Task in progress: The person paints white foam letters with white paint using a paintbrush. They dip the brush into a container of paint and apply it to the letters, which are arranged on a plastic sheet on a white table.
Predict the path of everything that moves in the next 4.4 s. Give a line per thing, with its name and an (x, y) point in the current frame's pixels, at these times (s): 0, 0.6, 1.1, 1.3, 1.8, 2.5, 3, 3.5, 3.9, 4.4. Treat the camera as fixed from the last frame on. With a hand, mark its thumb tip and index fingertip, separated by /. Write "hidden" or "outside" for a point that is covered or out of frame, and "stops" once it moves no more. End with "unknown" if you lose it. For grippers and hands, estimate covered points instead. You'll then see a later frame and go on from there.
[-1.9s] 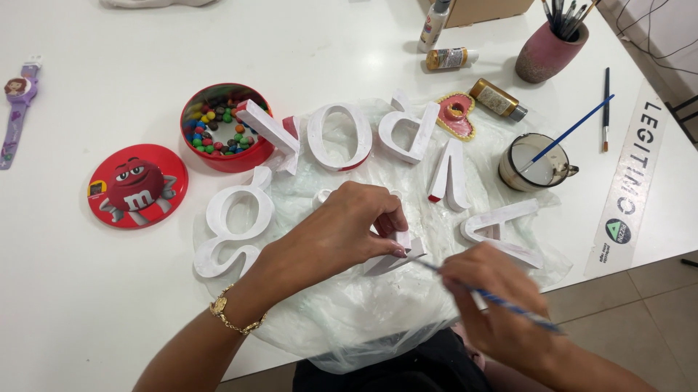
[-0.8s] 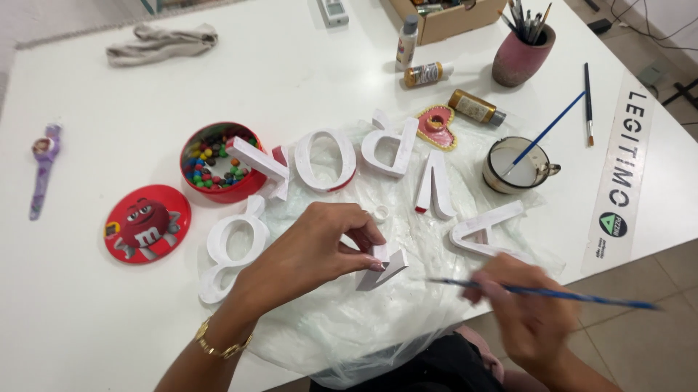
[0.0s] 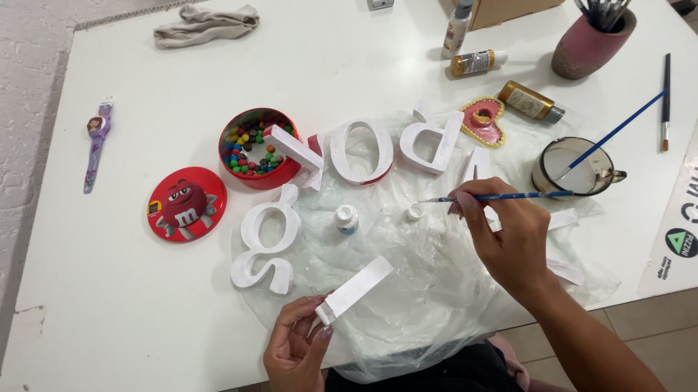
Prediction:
blue paint-stained paintbrush: (496, 197) (440, 197) (476, 182) (550, 234) (523, 322) (532, 325) (532, 345) (531, 358) (484, 362) (526, 295)
white foam letter V: (356, 290) (335, 301) (328, 301) (330, 299) (327, 305) (328, 309) (329, 307) (330, 309) (333, 297) (356, 285)
left hand: (331, 327)/(318, 307) (308, 317)/(304, 291) (304, 316)/(302, 288) (306, 315)/(302, 290) (305, 315)/(299, 287) (305, 318)/(301, 290) (307, 316)/(303, 289) (306, 315)/(304, 288) (308, 316)/(303, 292) (340, 324)/(322, 310)
right hand: (463, 193)/(458, 200) (425, 206)/(428, 206) (454, 193)/(451, 197) (511, 234)/(473, 239) (474, 316)/(447, 307) (484, 319)/(454, 313) (482, 338)/(454, 336) (482, 348)/(452, 341) (484, 359)/(461, 348) (524, 297)/(507, 285)

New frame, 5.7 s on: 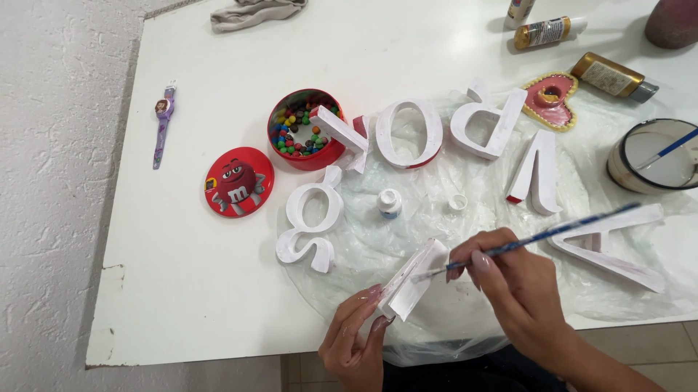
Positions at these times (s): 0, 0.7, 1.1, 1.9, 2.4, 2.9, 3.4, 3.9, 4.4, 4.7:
blue paint-stained paintbrush: (526, 241) (553, 274) (523, 287) (519, 268) (544, 229) (555, 232) (537, 212) (562, 207) (569, 240) (532, 248)
right hand: (473, 260)/(449, 265) (493, 281)/(470, 281) (480, 292)/(453, 296) (475, 276)/(451, 278) (500, 241)/(474, 244) (518, 241)/(487, 249) (500, 228)/(472, 238) (525, 222)/(490, 231) (512, 251)/(480, 257) (493, 261)/(466, 266)

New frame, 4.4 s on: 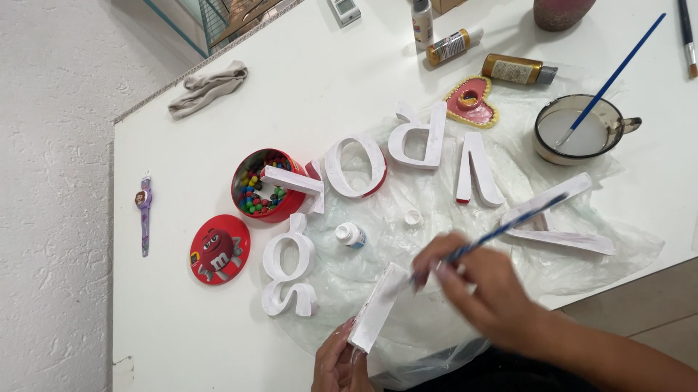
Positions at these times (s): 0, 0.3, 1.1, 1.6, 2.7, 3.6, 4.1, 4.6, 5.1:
blue paint-stained paintbrush: (480, 242) (456, 256) (480, 212) (464, 214) (526, 265) (434, 285) (413, 290) (413, 290) (416, 284)
white foam letter V: (378, 307) (377, 307) (365, 318) (363, 317) (389, 302) (378, 306) (369, 308) stops
left hand: (359, 347)/(351, 334) (361, 346)/(351, 334) (348, 351)/(336, 332) (347, 348)/(335, 331) (365, 336)/(353, 326) (367, 337)/(346, 325) (360, 332)/(350, 336) stops
right hand: (434, 264)/(413, 276) (424, 277)/(407, 286) (454, 229)/(434, 244) (440, 228)/(421, 243) (497, 266)/(487, 268) (417, 294)/(416, 294) (393, 296)/(395, 297) (388, 295)/(388, 294) (392, 287)/(392, 289)

